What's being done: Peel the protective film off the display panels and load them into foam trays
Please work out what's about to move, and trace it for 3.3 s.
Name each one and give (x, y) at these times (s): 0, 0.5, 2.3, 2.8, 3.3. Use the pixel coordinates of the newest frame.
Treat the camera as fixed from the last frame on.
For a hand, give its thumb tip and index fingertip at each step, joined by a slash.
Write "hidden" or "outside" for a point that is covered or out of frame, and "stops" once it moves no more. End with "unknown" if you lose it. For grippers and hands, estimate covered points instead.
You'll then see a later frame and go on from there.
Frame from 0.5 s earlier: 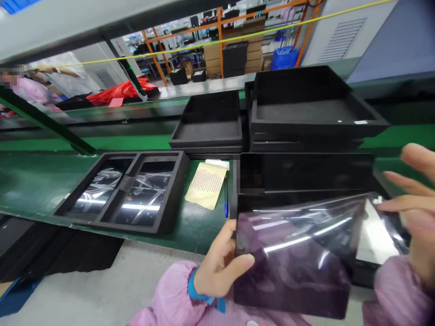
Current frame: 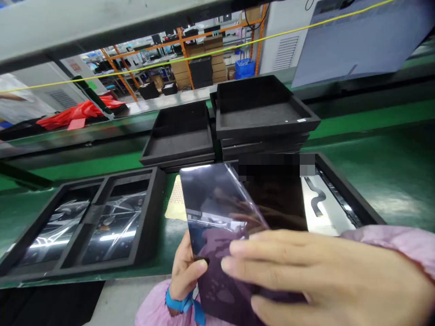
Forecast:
display panel: (245, 244) (248, 211) (228, 221) (217, 224) (63, 172)
clear protective film: (228, 231) (213, 159) hidden hidden hidden
left hand: (207, 256)/(204, 221) (192, 196)/(191, 185) (175, 195)/(177, 183) (156, 191)/(179, 187) (76, 215)/(54, 175)
right hand: (286, 301)/(263, 294) (254, 140)/(268, 154) unknown

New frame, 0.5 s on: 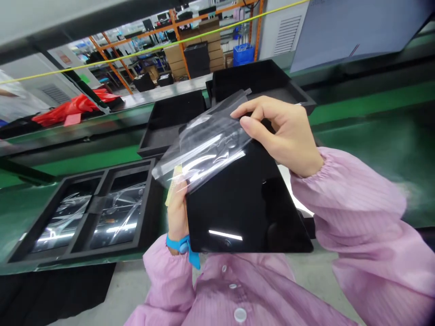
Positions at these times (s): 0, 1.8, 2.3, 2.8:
display panel: (241, 195) (221, 200) (212, 203) (68, 160)
left hand: (188, 183)/(187, 173) (171, 182)/(172, 170) (152, 178)/(174, 174) (79, 202)/(54, 165)

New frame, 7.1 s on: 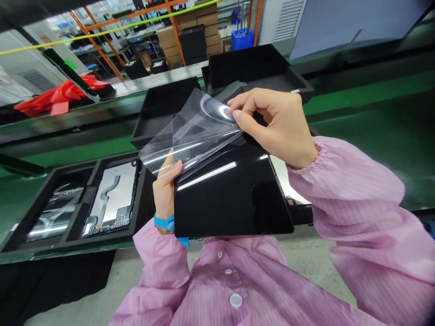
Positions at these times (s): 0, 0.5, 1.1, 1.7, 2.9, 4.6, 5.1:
display panel: (226, 187) (227, 176) (212, 180) (167, 180) (223, 203) (75, 186) (30, 209)
clear protective film: (194, 134) (195, 136) (206, 133) (217, 160) (224, 231) (84, 177) hidden
right hand: (236, 115)/(250, 129) (239, 115)/(252, 130) (244, 120)/(250, 130) unknown

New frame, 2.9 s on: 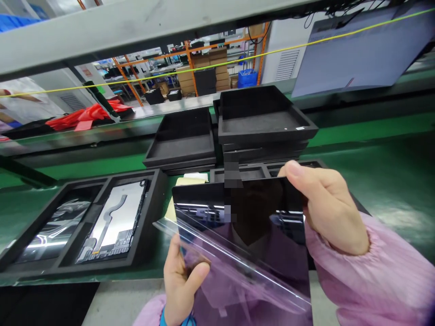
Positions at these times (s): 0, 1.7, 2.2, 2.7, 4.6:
two-slot black foam tray: (85, 222) (85, 222) (85, 222) (85, 222) (88, 155)
display panel: (116, 220) (116, 220) (116, 220) (116, 220) (105, 148)
display panel: (245, 254) (88, 209) (34, 226) (38, 228) (70, 153)
clear protective film: (235, 276) (97, 199) hidden hidden hidden
blue pen: hidden (203, 211) (203, 211) (203, 211) (199, 196)
left hand: (205, 253)/(185, 228) (59, 216)/(34, 206) (84, 203)/(75, 197) (157, 242)/(135, 222) (122, 165)/(118, 162)
right hand: (285, 165)/(302, 197) (242, 189)/(242, 197) unknown

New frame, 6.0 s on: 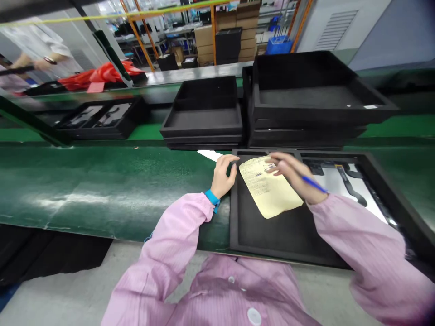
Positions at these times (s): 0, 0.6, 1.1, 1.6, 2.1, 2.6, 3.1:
display panel: (347, 190) (347, 190) (347, 190) (347, 190) (347, 190) (355, 212) outside
yellow paper sheet: (270, 186) (268, 186) (267, 185) (210, 161) (202, 174) (214, 175) (214, 175)
blue pen: (302, 177) (300, 166) (298, 167) (282, 178) (218, 169) stops
left hand: (235, 164)/(239, 160) (248, 184)/(250, 175) (247, 182)/(250, 174) (198, 151)/(197, 147) (191, 158)/(191, 157) (222, 182)/(221, 175) (328, 228)/(295, 192)
right hand: (274, 166)/(267, 164) (272, 180)/(287, 187) (273, 183)/(287, 189) (259, 171)/(255, 169) (257, 165)/(257, 159) (302, 166)/(306, 164) unknown

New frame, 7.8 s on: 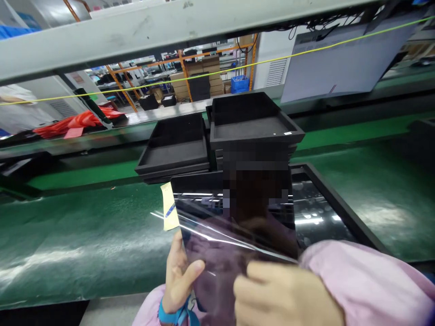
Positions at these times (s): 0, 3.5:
display panel: (235, 240) (241, 206)
clear protective film: (224, 258) (218, 178)
left hand: (199, 251)/(188, 222) (192, 198)/(197, 192)
right hand: (251, 270)/(262, 272) (247, 151)/(259, 162)

